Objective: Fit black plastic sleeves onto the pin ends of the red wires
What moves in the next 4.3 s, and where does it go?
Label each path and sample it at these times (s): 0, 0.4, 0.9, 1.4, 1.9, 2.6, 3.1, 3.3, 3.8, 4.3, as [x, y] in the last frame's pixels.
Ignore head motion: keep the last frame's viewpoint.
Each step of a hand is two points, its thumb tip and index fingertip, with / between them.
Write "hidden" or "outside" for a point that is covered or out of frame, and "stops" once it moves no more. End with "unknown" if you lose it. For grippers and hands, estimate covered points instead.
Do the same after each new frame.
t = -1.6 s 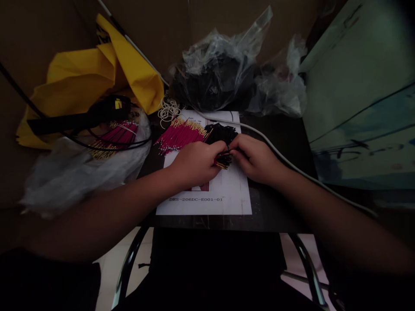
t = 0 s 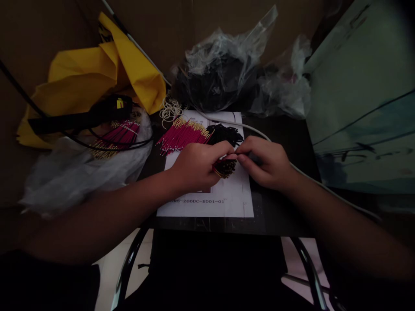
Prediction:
black plastic sleeve: [235, 153] [245, 156] [235, 175] [231, 178] hidden hidden hidden hidden hidden hidden
black plastic sleeve: hidden hidden hidden hidden hidden [236, 154] [241, 157] [247, 165] [235, 177] [236, 176]
left hand: [232, 162]/[229, 160] [224, 165]/[228, 160] [229, 164]/[226, 161] [223, 167]/[223, 162] [221, 167]/[222, 162] [225, 163]/[227, 161] [231, 164]/[228, 163] [235, 163]/[220, 167] [227, 167]/[220, 168] [225, 168]/[220, 167]
right hand: [240, 161]/[236, 159] [248, 164]/[243, 161] [237, 181]/[236, 179] [231, 183]/[236, 179] [232, 174]/[238, 170] [239, 159]/[234, 162] [244, 162]/[244, 164] [250, 171]/[251, 175] [240, 182]/[241, 182] [238, 181]/[242, 184]

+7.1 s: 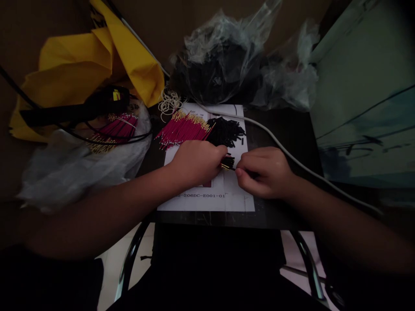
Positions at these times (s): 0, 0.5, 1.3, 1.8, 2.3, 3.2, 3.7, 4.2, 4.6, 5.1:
left hand: [221, 160]/[217, 157] [219, 160]/[216, 157] [214, 157]/[213, 153] [214, 158]/[214, 154] [214, 159]/[215, 155] [220, 163]/[216, 157] [219, 163]/[217, 157] [223, 161]/[230, 131] [223, 165]/[229, 134] [225, 163]/[228, 138]
right hand: [239, 172]/[244, 178] [237, 173]/[240, 176] [237, 169]/[238, 170] [238, 169]/[239, 171] [236, 170]/[237, 172] [229, 175]/[242, 166] [229, 175]/[238, 166] [233, 172]/[225, 158] [232, 172]/[221, 162] [234, 172]/[224, 166]

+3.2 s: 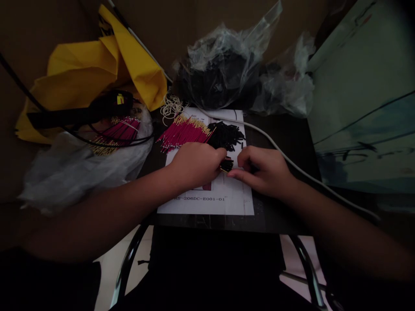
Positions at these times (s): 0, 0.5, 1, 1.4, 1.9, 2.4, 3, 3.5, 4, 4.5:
bundle of red wires with black sleeves: [226, 165] [226, 165] [227, 165] [226, 167] [228, 167] [228, 169] [229, 169] [229, 169] [231, 177] [231, 179]
left hand: [220, 166]/[216, 160] [219, 166]/[218, 161] [223, 165]/[230, 135] [223, 168]/[229, 138] [225, 167]/[228, 142] [222, 168]/[230, 142] [223, 169]/[229, 144] [222, 168]/[229, 143] [225, 174]/[239, 143] [225, 175]/[239, 146]
right hand: [229, 178]/[242, 170] [229, 178]/[238, 170] [233, 175]/[225, 162] [232, 176]/[222, 165] [234, 176]/[224, 169] [229, 181]/[222, 169] [224, 188]/[224, 168] [224, 187]/[224, 168] [240, 182]/[230, 175] [234, 190]/[230, 177]

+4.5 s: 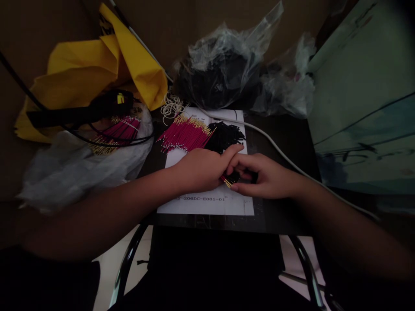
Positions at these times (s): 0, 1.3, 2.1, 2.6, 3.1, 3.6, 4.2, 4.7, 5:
bundle of red wires with black sleeves: [231, 179] [228, 173] [223, 151] [222, 149] [223, 146] [224, 148] [224, 149] [226, 160] [226, 166]
left hand: [225, 175]/[240, 146] [226, 172]/[218, 169] [238, 151]/[216, 163] [234, 150]/[216, 160] [228, 152]/[229, 142] [231, 153]/[230, 144] [233, 152]/[234, 151] [232, 161]/[235, 154] [236, 161]/[234, 155]
right hand: [234, 190]/[230, 177] [235, 178]/[234, 167] [235, 158]/[235, 152] [227, 159]/[234, 158] [229, 156]/[228, 153] [234, 153]/[233, 156] [241, 153]/[238, 152] [242, 153]/[239, 153] [242, 159]/[240, 154]

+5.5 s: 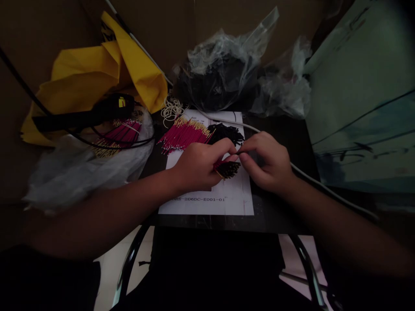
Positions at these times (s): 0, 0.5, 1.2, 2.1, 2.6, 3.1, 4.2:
bundle of red wires with black sleeves: [226, 169] [227, 167] [227, 161] stops
black plastic sleeve: [238, 153] [240, 154] [245, 149] [237, 168] stops
left hand: [236, 163]/[233, 159] [234, 165]/[233, 160] [228, 164]/[231, 157] [227, 164]/[230, 158] [227, 164]/[231, 158] [227, 163]/[231, 157] [225, 160]/[227, 152]
right hand: [242, 159]/[240, 157] [244, 156]/[242, 157] [249, 155]/[249, 154] [238, 172]/[239, 170] [239, 171]/[238, 170] [238, 172]/[238, 171] [238, 171]/[241, 172]

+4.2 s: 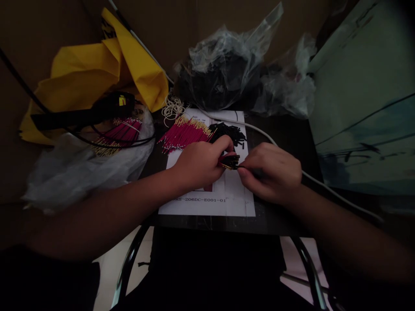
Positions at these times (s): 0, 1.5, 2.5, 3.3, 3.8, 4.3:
left hand: [227, 160]/[229, 152] [226, 164]/[231, 156] [244, 175]/[232, 178] [243, 179]/[225, 179] [239, 173]/[224, 180] [246, 167]/[229, 173]
right hand: [240, 172]/[243, 173] [240, 171]/[246, 173] [242, 165]/[244, 162] [244, 171]/[238, 163] [241, 171]/[230, 154] [251, 158]/[245, 127]

